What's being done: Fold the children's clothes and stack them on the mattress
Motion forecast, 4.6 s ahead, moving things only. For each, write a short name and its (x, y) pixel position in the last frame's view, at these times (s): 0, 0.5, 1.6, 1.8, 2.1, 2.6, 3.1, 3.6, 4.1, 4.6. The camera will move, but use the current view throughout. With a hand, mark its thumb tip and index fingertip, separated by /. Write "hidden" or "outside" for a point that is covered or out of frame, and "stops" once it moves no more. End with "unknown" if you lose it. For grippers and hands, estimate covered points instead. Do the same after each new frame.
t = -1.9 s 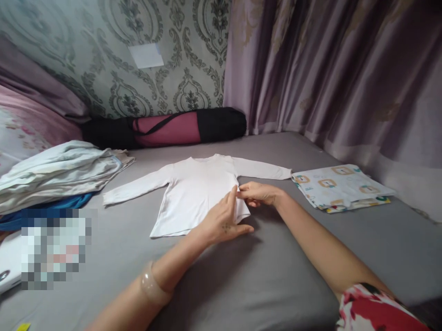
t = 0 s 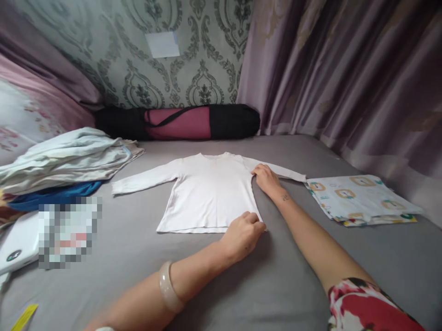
left hand: (262, 230)/(263, 233) (262, 230)/(264, 234) (203, 206)/(205, 203) (189, 224)/(191, 219) (173, 228)/(183, 228) (189, 219)/(187, 226) (245, 202)/(239, 188) (257, 236)/(256, 213) (240, 200)/(242, 209) (244, 195)/(246, 188)
right hand: (258, 173)/(251, 175) (224, 173)/(228, 165) (244, 245)/(232, 238) (250, 232)/(245, 229) (254, 226)/(243, 229) (255, 191)/(257, 200) (249, 178)/(249, 179) (232, 181)/(231, 173) (233, 228)/(225, 207) (262, 220)/(253, 227)

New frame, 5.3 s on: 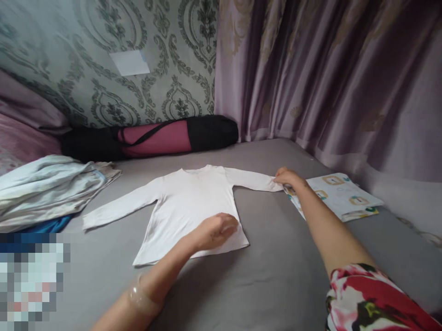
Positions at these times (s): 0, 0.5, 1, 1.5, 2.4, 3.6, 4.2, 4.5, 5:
white long-sleeved child's shirt: (194, 209) (196, 208) (196, 210) (198, 210) (201, 211) (203, 213) stops
left hand: (234, 228)/(240, 225) (226, 179)/(228, 172) (233, 184)/(228, 170) (236, 188)/(228, 169) (182, 169)/(191, 174) (181, 179)/(184, 175) (177, 181)/(179, 177) (186, 181)/(189, 177) (185, 183)/(189, 182)
right hand: (274, 182)/(276, 181) (276, 156)/(276, 156) unknown

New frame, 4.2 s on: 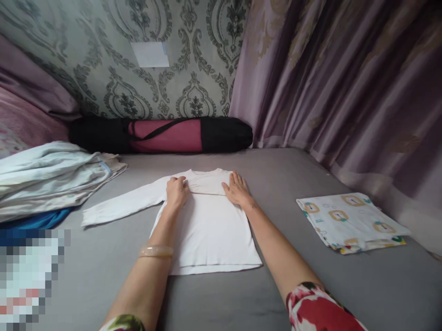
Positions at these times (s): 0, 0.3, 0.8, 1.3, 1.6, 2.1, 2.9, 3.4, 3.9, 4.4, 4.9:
left hand: (185, 183)/(187, 178) (194, 184)/(198, 180) (193, 186)/(197, 185) (193, 187)/(194, 176) (189, 183)/(192, 174) (174, 175)/(176, 170) (173, 175)/(173, 171) (174, 176)/(173, 173) (178, 178)/(177, 174) (182, 179)/(181, 175) (182, 176)/(181, 172)
right hand: (224, 182)/(231, 174) (222, 181)/(229, 172) (221, 183)/(229, 173) (208, 187)/(210, 177) (201, 184)/(205, 176) (194, 186)/(200, 177) (179, 180)/(183, 173) (186, 177)/(190, 169) (199, 177)/(203, 169) (213, 174)/(218, 167) (222, 176)/(227, 169)

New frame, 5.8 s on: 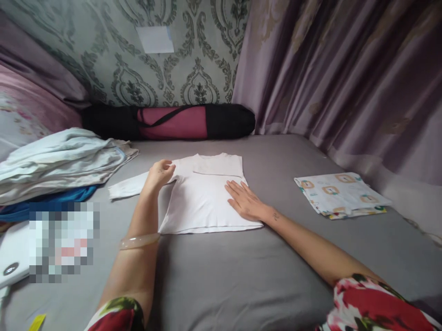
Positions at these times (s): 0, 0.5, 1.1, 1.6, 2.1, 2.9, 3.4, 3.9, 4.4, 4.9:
left hand: (174, 166)/(173, 163) (137, 174)/(131, 173) (127, 184)/(116, 182) (125, 186)/(122, 184) (112, 156)/(113, 161) (162, 138)/(164, 144) (180, 149)/(184, 146) (193, 177)/(181, 164) (183, 177)/(181, 165) (182, 178)/(185, 168)
right hand: (229, 198)/(225, 184) (227, 172)/(226, 165) (209, 162)/(211, 155) (193, 164)/(194, 158) (179, 175)/(178, 168) (187, 164)/(184, 161) (219, 157)/(205, 162) (219, 161)/(217, 152) (225, 158)/(225, 152) (209, 165)/(212, 158)

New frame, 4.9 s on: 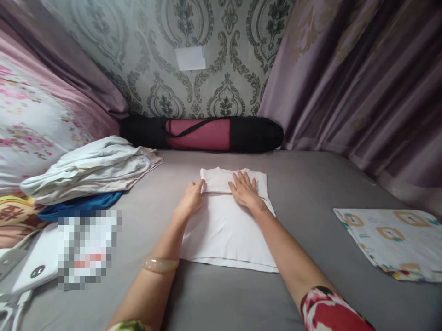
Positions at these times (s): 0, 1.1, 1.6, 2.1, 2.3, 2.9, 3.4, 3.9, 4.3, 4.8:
left hand: (202, 194)/(205, 182) (201, 194)/(199, 192) (201, 194)/(199, 192) (199, 193)/(199, 191) (199, 193)/(201, 192) (189, 195)/(191, 194) (188, 191)/(190, 193) (199, 189)/(203, 187) (201, 191)/(208, 189) (201, 194)/(209, 193)
right hand: (230, 182)/(234, 174) (212, 184)/(215, 175) (203, 184)/(204, 176) (202, 181)/(201, 173) (202, 181)/(202, 172) (199, 175)/(201, 167) (193, 181)/(197, 173) (204, 183)/(207, 175) (217, 178)/(219, 170) (226, 178)/(230, 170)

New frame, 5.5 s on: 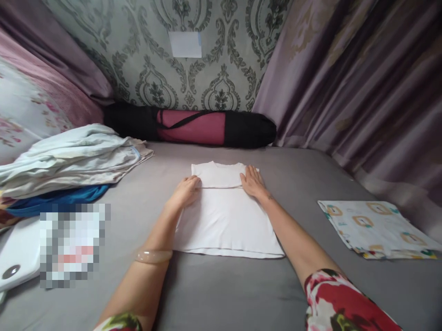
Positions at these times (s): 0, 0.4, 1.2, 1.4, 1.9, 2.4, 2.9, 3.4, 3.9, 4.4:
white long-sleeved child's shirt: (225, 207) (225, 207) (225, 207) (225, 207) (225, 207) (227, 207) (227, 206) (226, 190) (225, 182) (224, 180)
left hand: (196, 190)/(202, 187) (192, 187)/(199, 179) (196, 223)/(200, 207) (199, 226)/(199, 208) (192, 262)/(199, 254) (190, 246)/(191, 247) (184, 248)/(191, 243) (184, 192)/(182, 193) (191, 170)/(194, 170) (194, 164)/(193, 164)
right hand: (241, 173)/(246, 166) (236, 183)/(236, 172) (252, 240)/(245, 217) (255, 240)/(249, 217) (273, 274)/(257, 254) (278, 267)/(266, 255) (282, 253)/(268, 251) (281, 199)/(277, 197) (263, 173)/(260, 171) (258, 170)/(258, 170)

